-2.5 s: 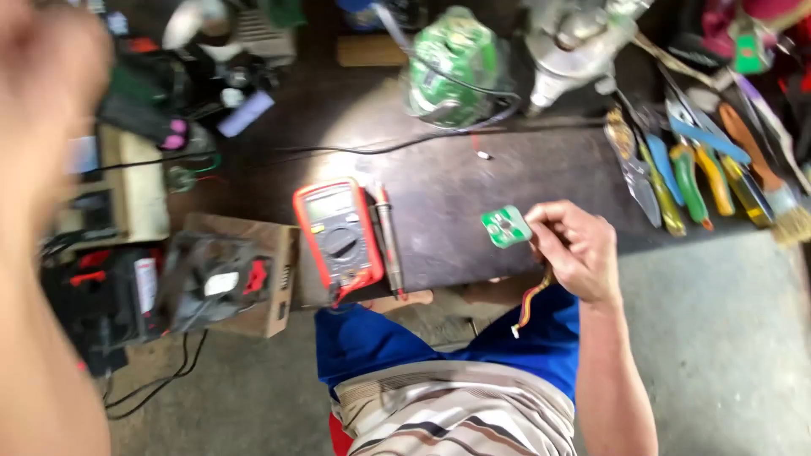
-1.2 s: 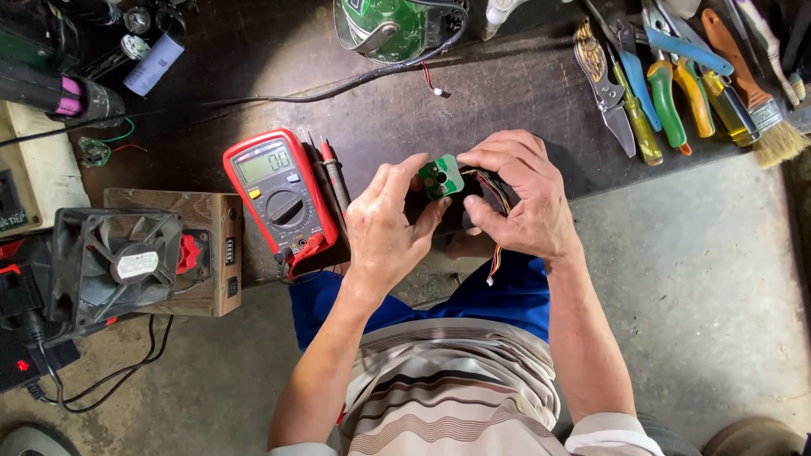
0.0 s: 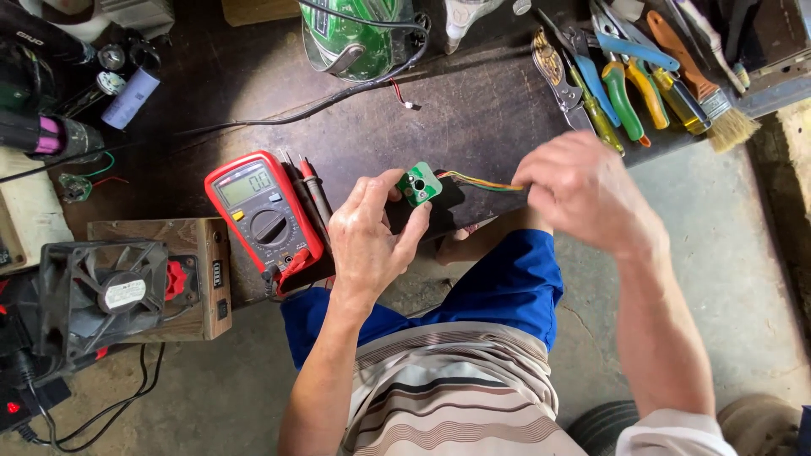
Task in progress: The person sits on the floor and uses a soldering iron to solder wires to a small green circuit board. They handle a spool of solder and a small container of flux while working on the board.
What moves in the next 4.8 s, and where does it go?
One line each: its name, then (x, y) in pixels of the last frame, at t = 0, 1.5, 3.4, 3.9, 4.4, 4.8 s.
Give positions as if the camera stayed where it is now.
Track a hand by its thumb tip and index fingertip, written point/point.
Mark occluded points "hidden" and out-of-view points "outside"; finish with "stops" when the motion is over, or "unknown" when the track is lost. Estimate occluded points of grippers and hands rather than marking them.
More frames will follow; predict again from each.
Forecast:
blue-handled soldering iron: hidden hidden hidden hidden (659, 219) (612, 227)
left hand: (424, 203)/(404, 174) (412, 293)/(393, 272) (279, 272)/(316, 242) (307, 249)/(256, 234) (260, 230)/(261, 231) (260, 225)/(268, 230)
right hand: (534, 179)/(524, 185) (491, 178)/(489, 169) (698, 249)/(677, 269) (734, 358)/(683, 293) (710, 344)/(651, 296) (684, 337)/(659, 305)

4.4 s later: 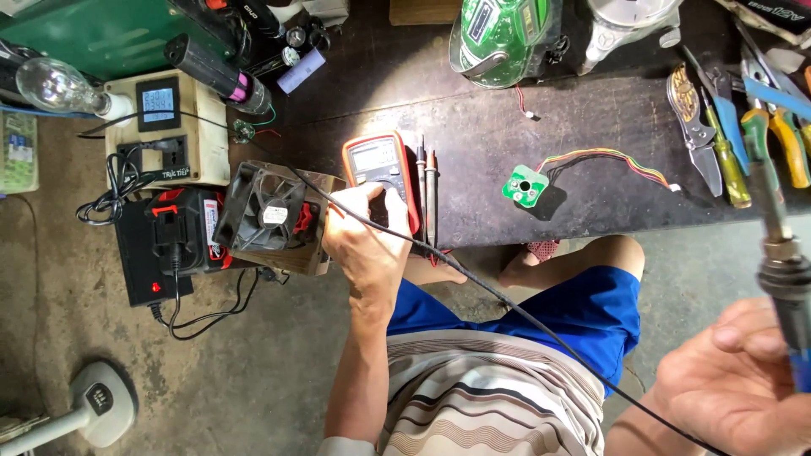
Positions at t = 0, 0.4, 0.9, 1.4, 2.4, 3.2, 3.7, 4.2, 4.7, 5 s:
red multimeter with probes: (380, 180) (382, 179) (381, 178) (399, 203) (475, 297) hidden hidden hidden hidden hidden
blue-handled soldering iron: (786, 272) (729, 265) (704, 260) (696, 278) (737, 325) (696, 290) (684, 265) (680, 240) (606, 230) (584, 228)
blue spool of solder: outside outside outside outside outside outside outside outside (488, 261) (492, 266)
left hand: (380, 192)/(380, 193) (381, 188)/(384, 194) (429, 190)/(378, 183) (438, 235)/(404, 201) (474, 327)/(466, 302) (487, 332)/(497, 286) outside (418, 28)/(401, 49) (499, 280)/(476, 228) (497, 283)/(481, 250)
right hand: outside/(757, 353) (793, 394)/(768, 356) (774, 380)/(748, 350) (765, 395)/(751, 373) outside/(777, 408) (786, 420)/(769, 356) (763, 354)/(731, 325) (738, 342)/(707, 325) (550, 315)/(609, 306) (518, 310)/(578, 303)

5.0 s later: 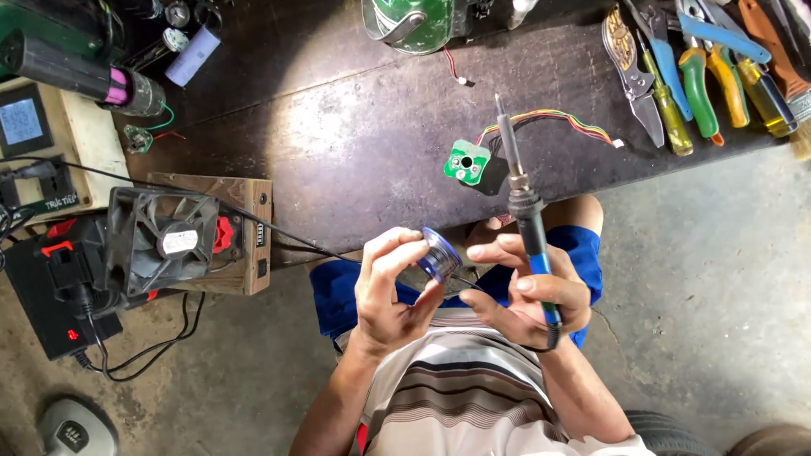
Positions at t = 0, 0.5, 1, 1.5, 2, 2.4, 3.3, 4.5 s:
blue-handled soldering iron: (525, 204) (507, 200) (512, 197) (540, 161) (552, 204) (524, 206) (573, 223) (583, 208)
blue spool of solder: (438, 256) (439, 276) (445, 280) (425, 262) (371, 177) stops
wooden box with black fan: (188, 238) (188, 238) (188, 238) (188, 238) (188, 238) (188, 238) (188, 238) (228, 180)
left hand: (445, 274)/(422, 243) (438, 291)/(445, 267) (440, 300)/(445, 268) (443, 256)/(443, 226) (383, 168)/(349, 142) (309, 241)/(293, 247) (226, 371)/(224, 374) (308, 245)/(212, 187)
right hand: (469, 299)/(527, 286) (464, 287)/(508, 281) (472, 271)/(514, 281) (472, 236)/(513, 264) (490, 288)/(534, 292) (477, 295)/(517, 297) (515, 316)/(560, 305) (528, 301)/(563, 292)

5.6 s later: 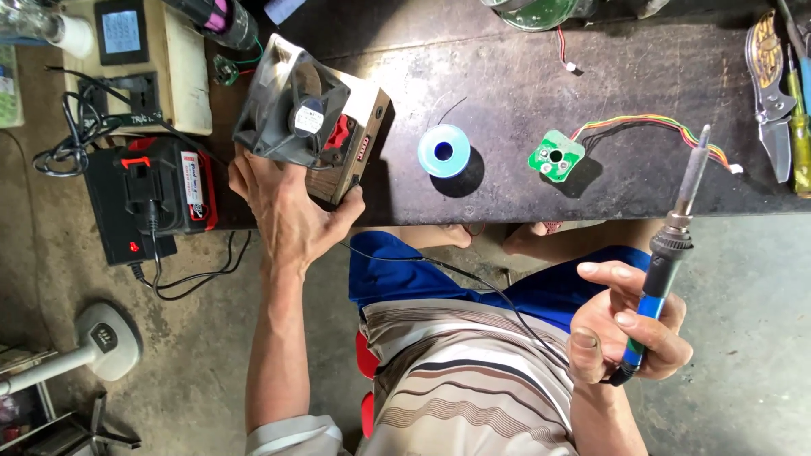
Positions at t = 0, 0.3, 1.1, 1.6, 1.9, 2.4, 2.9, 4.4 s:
blue-handled soldering iron: (672, 242) (670, 245) (689, 269) (763, 270) (742, 264) (678, 216) (675, 204) (650, 190)
blue spool of solder: (444, 151) (444, 151) (444, 151) (444, 151) (444, 151) (444, 151) (454, 173) (500, 195)
wooden box with black fan: (314, 122) (315, 119) (309, 116) (298, 119) (298, 124) (304, 122) stops
left hand: (360, 191)/(313, 141) (361, 191)/(315, 142) (360, 191)/(313, 142) (356, 193)/(308, 146) (368, 199)/(306, 161) (492, 154)/(415, 104) (476, 156)/(465, 148) (526, 166)/(520, 174)
right hand: (590, 334)/(630, 324) (588, 334)/(629, 326) (677, 385)/(672, 337) (750, 389)/(745, 338) (765, 385)/(772, 316) (776, 285)/(717, 240) (705, 207)/(703, 205) (672, 177)/(673, 189)

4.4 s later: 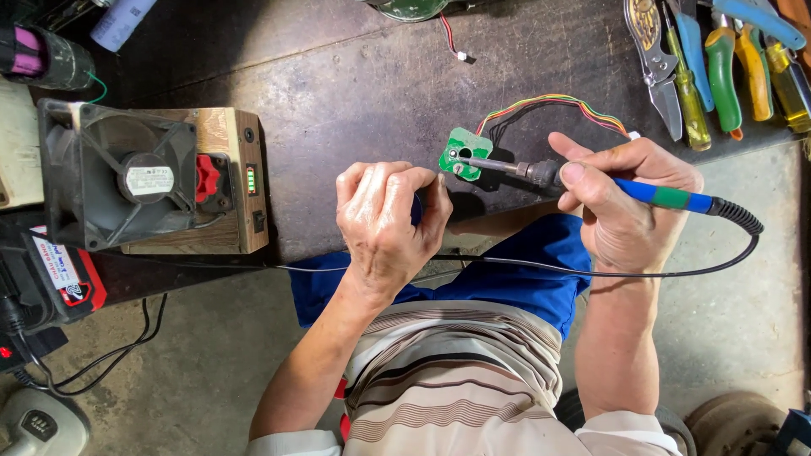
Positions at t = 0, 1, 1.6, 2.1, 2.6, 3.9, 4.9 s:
small green circuit board with colored wires: (465, 153) (465, 153) (465, 153) (465, 153) (471, 147) (478, 142) (481, 140)
blue-handled soldering iron: (558, 176) (557, 168) (554, 168) (567, 167) (526, 119) (543, 106) (574, 155)
blue spool of solder: (414, 208) (417, 205) (417, 205) (414, 204) (404, 193) (409, 191) (423, 191)
left hand: (433, 173)/(428, 183) (435, 170)/(430, 180) (437, 168)/(430, 180) (432, 170)/(427, 180) (433, 175)/(432, 178) (439, 165)/(435, 166) (432, 156)/(447, 161)
right hand: (575, 161)/(579, 171) (581, 144)/(584, 167) (576, 142)/(580, 166) (594, 146)/(599, 172) (472, 195)/(521, 145) (478, 175)/(532, 128) (630, 144)/(607, 154)

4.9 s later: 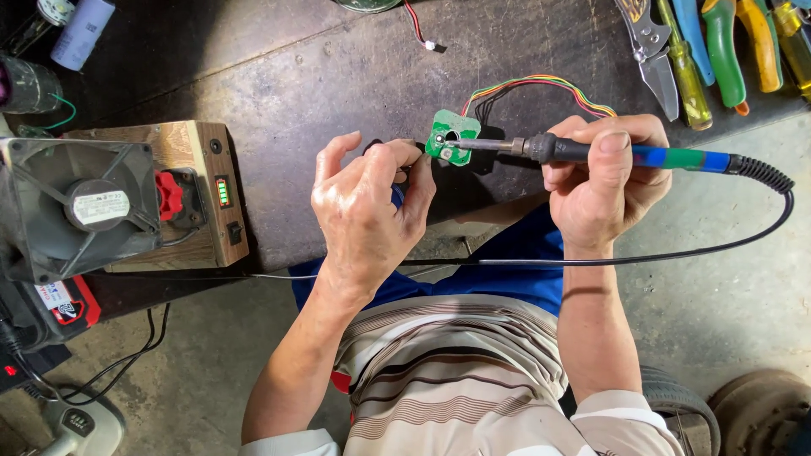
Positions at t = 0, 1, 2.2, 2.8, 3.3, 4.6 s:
left hand: (403, 157)/(416, 163) (406, 157)/(415, 166) (403, 161)/(414, 168) (407, 158)/(418, 166) (409, 155)/(418, 164) (424, 167)/(420, 101)

